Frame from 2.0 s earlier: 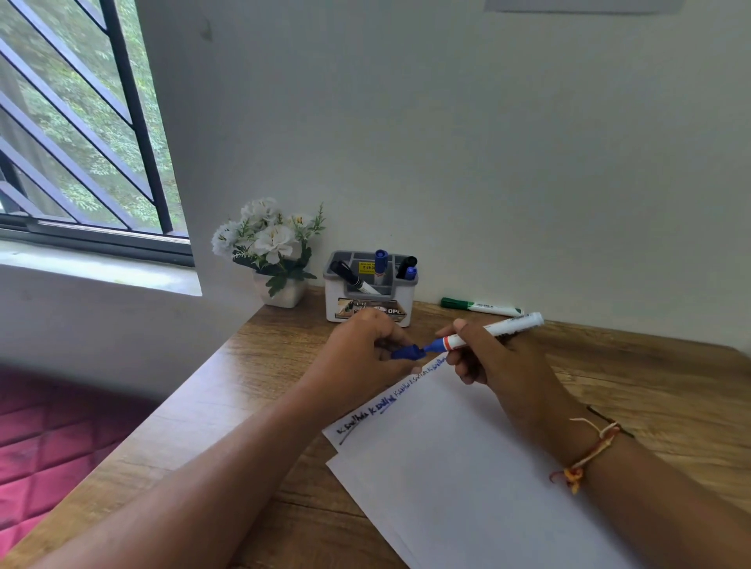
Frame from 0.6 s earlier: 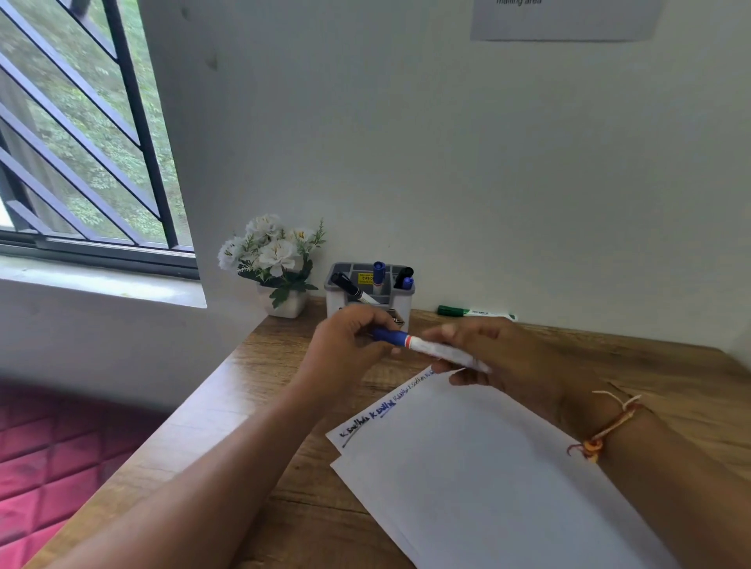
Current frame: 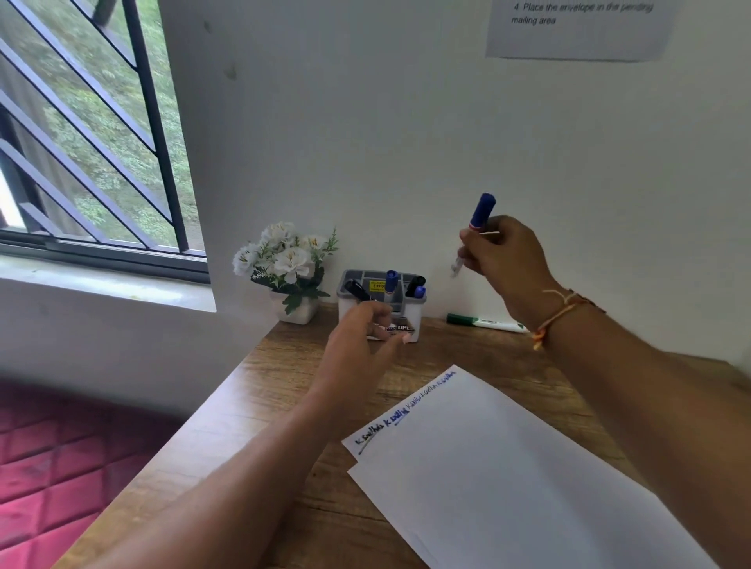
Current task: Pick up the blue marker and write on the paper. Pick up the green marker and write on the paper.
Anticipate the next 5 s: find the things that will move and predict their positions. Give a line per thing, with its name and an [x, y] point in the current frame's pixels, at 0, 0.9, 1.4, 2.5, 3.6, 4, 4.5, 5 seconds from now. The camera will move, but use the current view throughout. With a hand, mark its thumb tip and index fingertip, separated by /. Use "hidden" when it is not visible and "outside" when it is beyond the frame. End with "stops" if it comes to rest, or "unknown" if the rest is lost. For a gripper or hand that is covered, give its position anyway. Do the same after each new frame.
white marker with blue cap: [472, 235] [419, 277] stops
white and green marker: [486, 324] [486, 324] [464, 320] [453, 361] [464, 352] [497, 367] [458, 335] [415, 441]
green marker cap: [460, 319] [460, 319] [455, 319] [435, 356] [442, 344] [405, 354] [393, 381] [386, 382]
left hand: [406, 334]/[393, 306] [409, 337]/[402, 316] [413, 342]/[408, 320] [427, 345]/[428, 346] [430, 346]/[432, 341] [409, 358]/[415, 344] [406, 390]/[404, 376] [406, 396]/[398, 385]
right hand: [465, 231]/[470, 228] [422, 246]/[426, 254] [471, 314]/[469, 312] [440, 358]/[423, 342] [451, 347]/[432, 319] [486, 333]/[462, 332] [429, 343]/[412, 365] [383, 450]/[378, 439]

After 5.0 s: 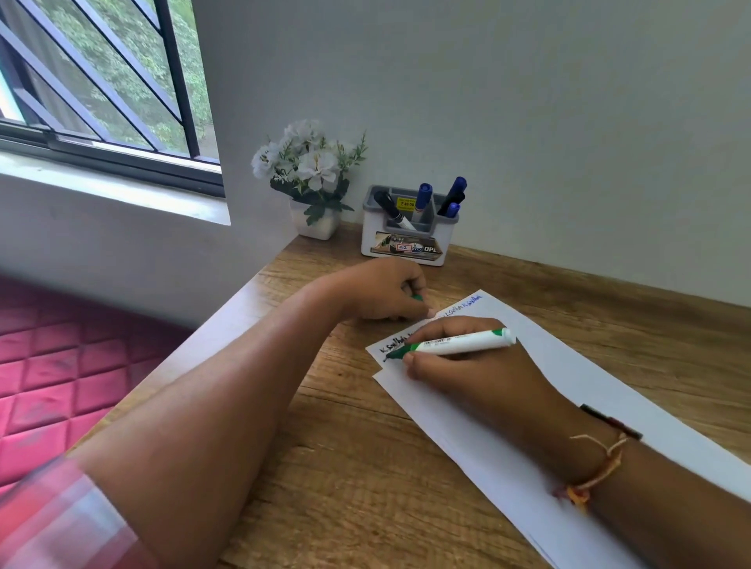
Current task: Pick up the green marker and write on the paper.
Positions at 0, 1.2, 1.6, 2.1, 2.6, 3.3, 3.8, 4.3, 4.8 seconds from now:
white and green marker: [453, 345] [457, 340] [459, 340] [464, 339] [467, 336] [470, 336] [474, 336] [476, 334] [485, 327]
right hand: [411, 357]/[406, 347] [421, 357]/[418, 357] [418, 354]/[419, 357] [419, 353]/[420, 350] [422, 352]/[426, 352] [425, 350]/[429, 350] [431, 351]/[433, 351] [431, 348]/[432, 347] [440, 333]/[441, 337]

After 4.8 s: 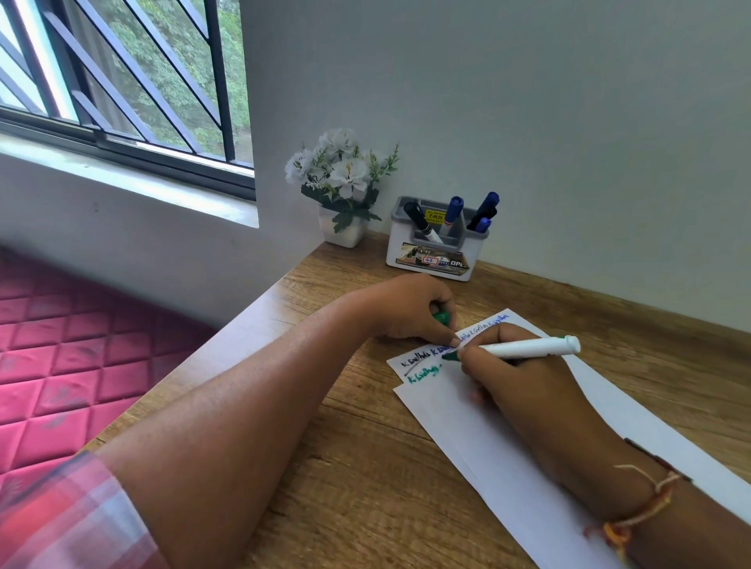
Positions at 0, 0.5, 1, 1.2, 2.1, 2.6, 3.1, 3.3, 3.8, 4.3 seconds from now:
white and green marker: [513, 350] [547, 321] [543, 324] [540, 323] [547, 310] [521, 303] [508, 314] [529, 218] [499, 172] hidden
green marker cap: [441, 317] [444, 291] [456, 302] [458, 303] [484, 294] [469, 287] [477, 271] [565, 178] [527, 139] hidden
left hand: [456, 340]/[455, 328] [457, 320]/[453, 289] [465, 330]/[464, 304] [465, 331]/[465, 306] [475, 311]/[479, 296] [463, 307]/[473, 284] [465, 285]/[469, 255] [446, 256]/[448, 247] stops
right hand: [464, 352]/[465, 356] [523, 302]/[501, 292] [519, 306]/[498, 298] [520, 306]/[498, 299] [528, 294]/[518, 304] [529, 292]/[505, 293] [501, 288]/[489, 286] [536, 205]/[544, 193] [509, 146]/[516, 148] [503, 172]/[504, 175]

